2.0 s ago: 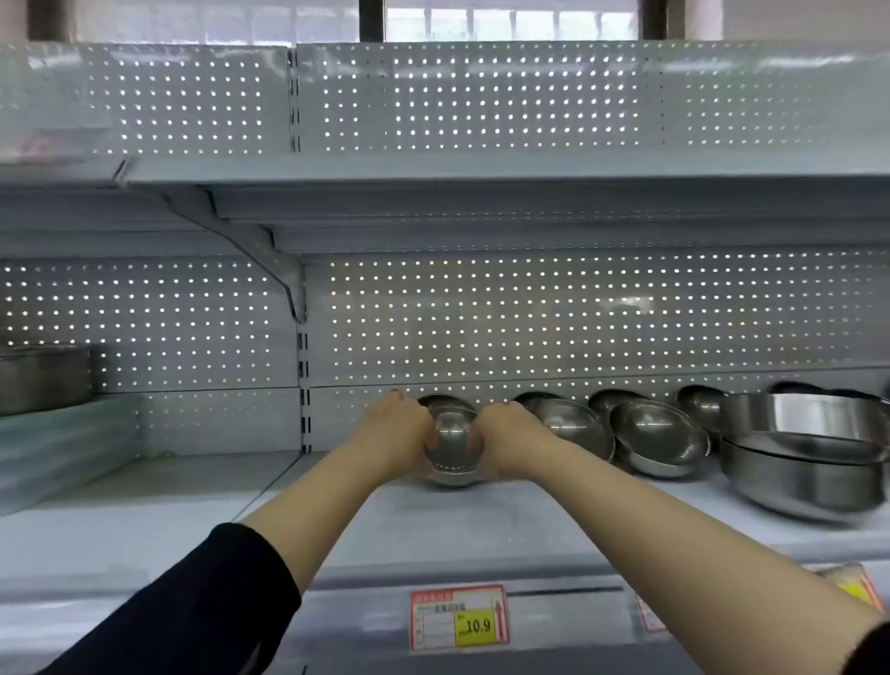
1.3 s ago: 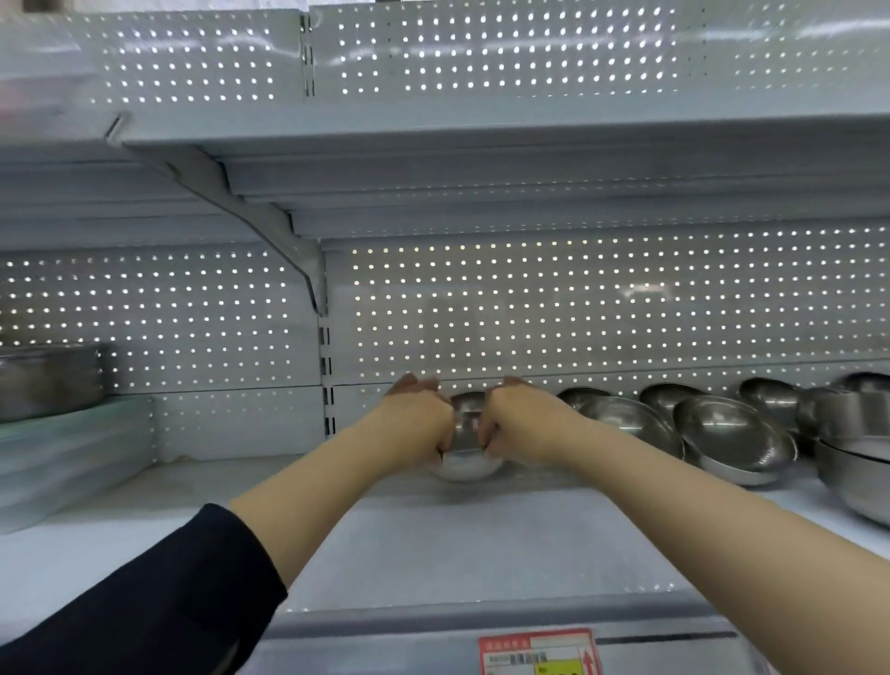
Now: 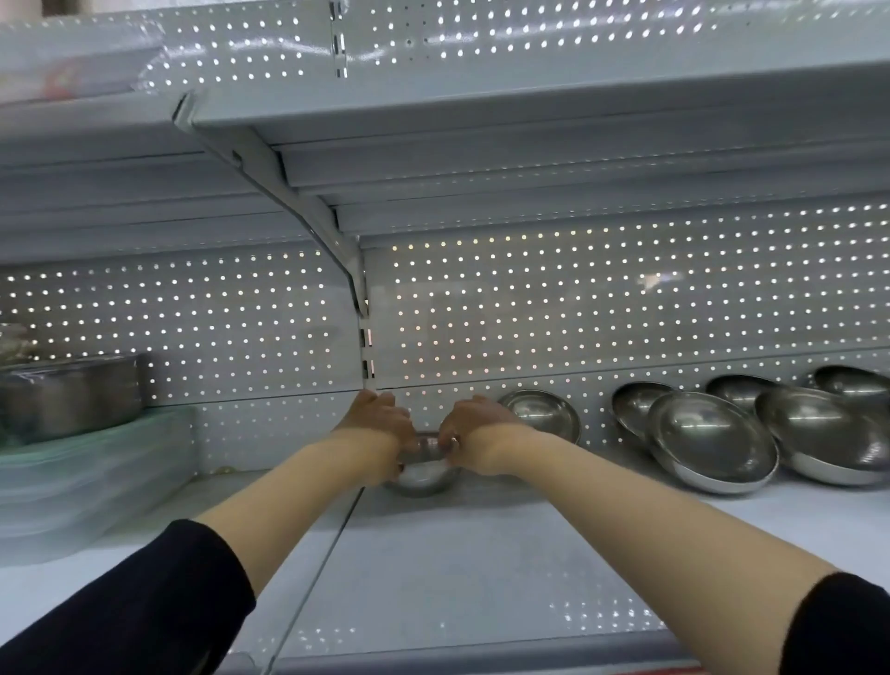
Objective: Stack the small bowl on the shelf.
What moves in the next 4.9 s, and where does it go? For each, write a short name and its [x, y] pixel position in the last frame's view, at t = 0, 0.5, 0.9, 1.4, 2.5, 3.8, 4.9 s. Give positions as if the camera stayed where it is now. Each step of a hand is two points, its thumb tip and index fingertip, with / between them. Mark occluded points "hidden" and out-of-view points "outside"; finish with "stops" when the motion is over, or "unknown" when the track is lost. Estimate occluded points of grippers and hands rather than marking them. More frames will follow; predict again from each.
shallow steel bowl: [421, 466] [397, 458] stops
shallow steel bowl: [538, 420] [543, 427] [544, 424] [544, 423] [540, 458] [425, 520] [425, 520]
left hand: [412, 457]/[413, 451] [523, 446]/[528, 418] [527, 445]/[531, 427] [520, 425]/[526, 425] [524, 443]/[533, 437] [589, 447]/[591, 402] [685, 437]/[679, 431]
right hand: [445, 449]/[440, 448] [580, 431]/[569, 433] [581, 444]/[558, 431] [575, 446]/[555, 438] [574, 433]/[560, 431] [594, 431]/[573, 415] [733, 440]/[714, 434]

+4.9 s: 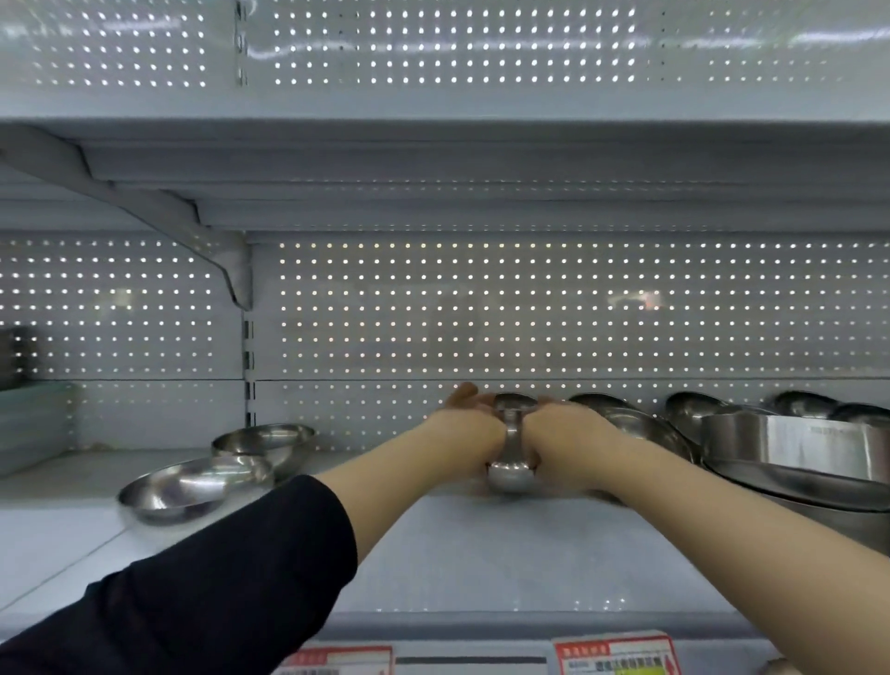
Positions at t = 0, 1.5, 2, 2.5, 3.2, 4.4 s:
shallow steel bowl: [512, 452] [379, 443] stops
shallow steel bowl: [515, 404] [515, 404] [512, 425] [507, 435] [335, 479] [378, 495]
shallow steel bowl: [648, 436] [648, 436] [648, 436] [648, 436] hidden [635, 458]
left hand: [488, 445]/[494, 440] [391, 393]/[418, 374] [489, 422]/[492, 425] [480, 423]/[485, 418] [301, 470]/[308, 455] [574, 451]/[581, 424]
right hand: [532, 452]/[524, 446] [430, 387]/[421, 368] [533, 440]/[518, 426] [538, 432]/[526, 431] [390, 456]/[382, 454] [598, 455]/[596, 451]

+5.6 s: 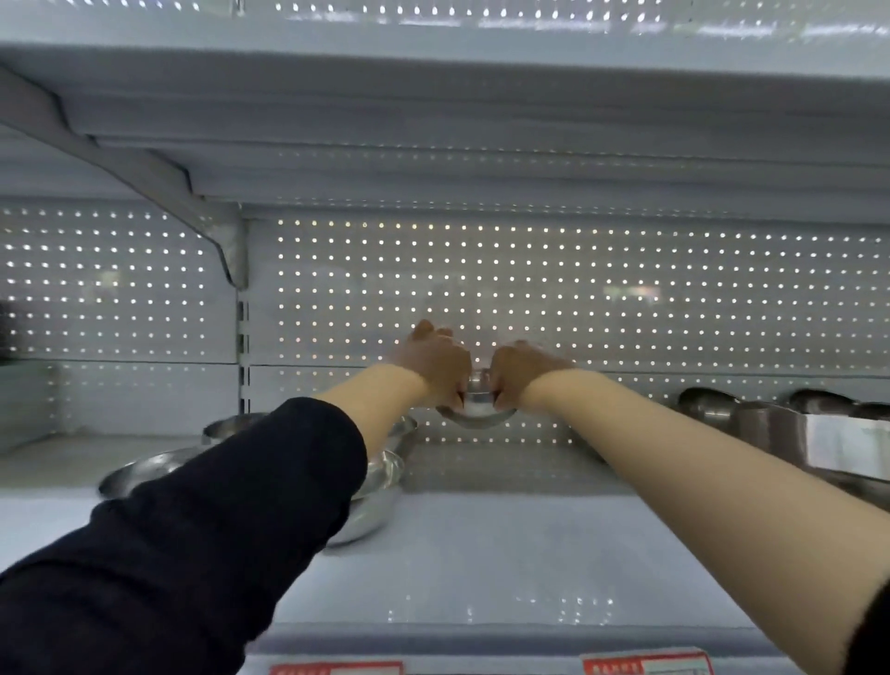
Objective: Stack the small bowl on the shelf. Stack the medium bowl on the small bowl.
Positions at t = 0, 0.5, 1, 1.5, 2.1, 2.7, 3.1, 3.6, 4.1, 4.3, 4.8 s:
shallow steel bowl: [477, 399] [471, 440] [471, 430] stops
shallow steel bowl: [620, 414] [620, 414] [620, 414] [620, 414] [620, 414] [620, 414] [620, 414] [620, 414] [643, 425] [616, 425] [589, 426]
stack of two deep steel bowls: [820, 448] [820, 448] [820, 448] outside [869, 501] [628, 466] [485, 461] stops
left hand: [469, 399]/[460, 389] [457, 444]/[454, 426] [562, 391]/[564, 366] [851, 471]/[852, 423] [807, 518]/[794, 472] [582, 483]/[574, 432] [433, 480]/[434, 434] [518, 394]/[563, 381] [643, 414]/[632, 408] [610, 433]/[608, 424] [592, 408]/[586, 405]
right hand: [498, 398]/[496, 390] [488, 436]/[482, 431] [580, 365]/[577, 353] outside outside [675, 485]/[653, 437] [522, 469]/[520, 432] [590, 407]/[566, 377] [685, 422]/[668, 422] [668, 428]/[640, 426] [633, 432]/[621, 429]

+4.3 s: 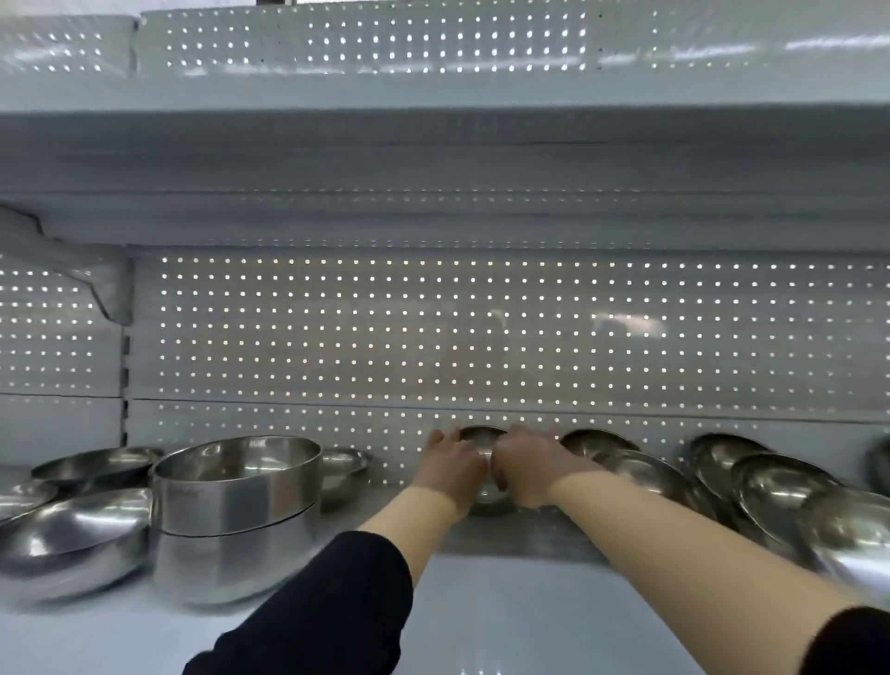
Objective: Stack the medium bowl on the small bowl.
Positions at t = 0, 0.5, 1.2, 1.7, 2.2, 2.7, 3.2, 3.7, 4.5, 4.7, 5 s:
shallow steel bowl: [484, 468] [452, 470] [422, 479] stops
shallow steel bowl: [651, 484] [651, 484] [653, 520] [627, 528] [431, 556] [386, 598] [421, 593] stops
shallow steel bowl: [595, 447] [595, 447] [595, 447] [595, 447] [595, 447] [595, 447] [595, 447] [613, 473] [607, 473] [600, 486] [562, 492]
left hand: [464, 478]/[470, 467] [433, 450]/[438, 447] [591, 499]/[618, 475] [604, 518]/[597, 514] [408, 578]/[420, 553] [355, 606]/[366, 576] [510, 445]/[526, 407] [620, 460]/[610, 444] [601, 485]/[601, 476] [587, 468]/[585, 462] [542, 485]/[531, 470]
right hand: [522, 475]/[501, 471] [476, 478]/[470, 474] [638, 504]/[646, 486] [667, 528]/[694, 544] [462, 554]/[464, 546] [407, 596]/[414, 572] [613, 447]/[590, 413] [687, 453]/[666, 447] [658, 513]/[629, 492] [642, 504]/[619, 487] [598, 485]/[589, 489]

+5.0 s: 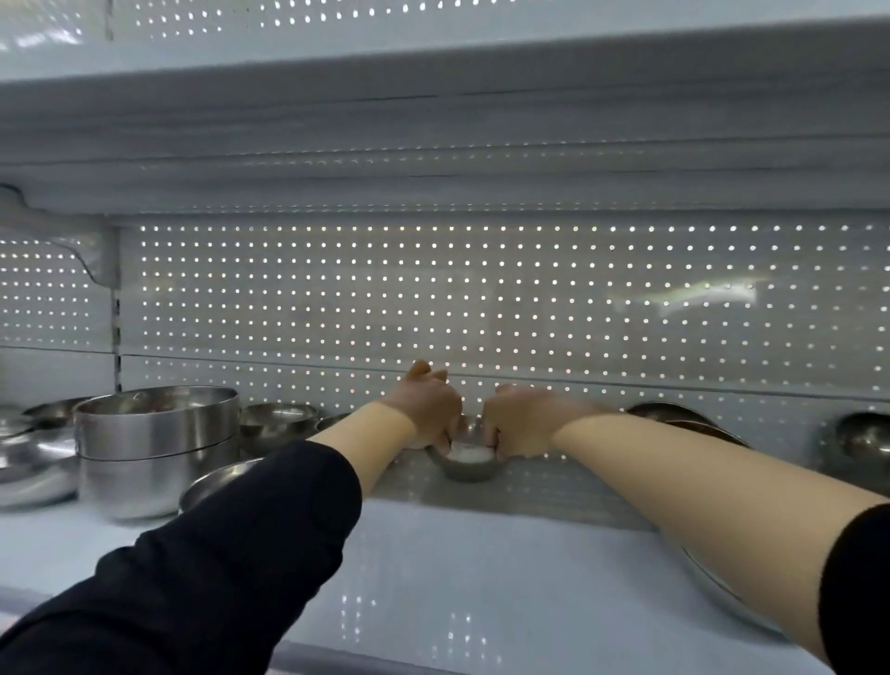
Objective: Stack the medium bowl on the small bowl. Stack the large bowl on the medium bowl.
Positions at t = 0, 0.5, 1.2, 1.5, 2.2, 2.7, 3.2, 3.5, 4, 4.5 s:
shallow steel bowl: [730, 592] [730, 592] [771, 554] [721, 556] [439, 535] [425, 540] [493, 550] stops
shallow steel bowl: [688, 460] [688, 460] [688, 460] [688, 460] [688, 460] [688, 460] [713, 486] [712, 483] [699, 488] [649, 457]
left hand: [453, 441]/[450, 428] [581, 451]/[600, 412] [704, 584]/[706, 566] [660, 552]/[651, 532] [401, 535]/[405, 511] [388, 524]/[418, 505] [678, 456]/[701, 439] [703, 490]/[700, 479] [660, 487]/[669, 487] [615, 455]/[609, 459]
right hand: [506, 443]/[499, 447] [613, 429]/[612, 417] [830, 632]/[792, 605] [765, 578]/[750, 572] [488, 515]/[478, 518] [490, 525]/[471, 521] [815, 489]/[778, 471] [802, 534]/[790, 544] [770, 521]/[758, 522] [698, 480]/[685, 473]

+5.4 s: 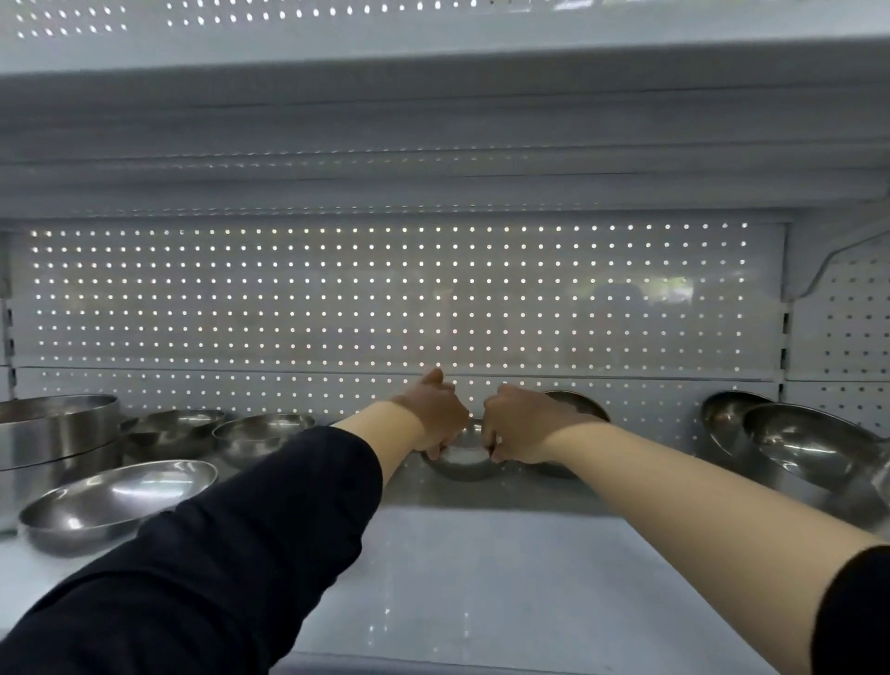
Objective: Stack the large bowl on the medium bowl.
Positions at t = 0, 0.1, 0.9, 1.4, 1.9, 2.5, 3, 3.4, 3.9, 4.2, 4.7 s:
shallow steel bowl: [576, 412] [576, 412] [575, 431] [590, 433] [476, 495] [450, 538] [453, 529] stops
large deep steel bowl: [869, 494] [869, 494] [869, 494] [869, 494] [869, 494] [869, 494] outside outside outside outside [735, 533]
left hand: [441, 442]/[447, 427] [446, 433]/[450, 430] [548, 436]/[550, 439] [556, 442]/[547, 430] [438, 527]/[440, 497] [479, 519]/[507, 480] outside outside outside [832, 520]/[801, 477] [676, 549]/[655, 511]
right hand: [491, 452]/[487, 449] [494, 447]/[491, 446] [622, 449]/[600, 445] [636, 443]/[626, 448] [534, 496]/[510, 487] [599, 517]/[560, 477] outside outside outside outside [801, 508]/[759, 497]

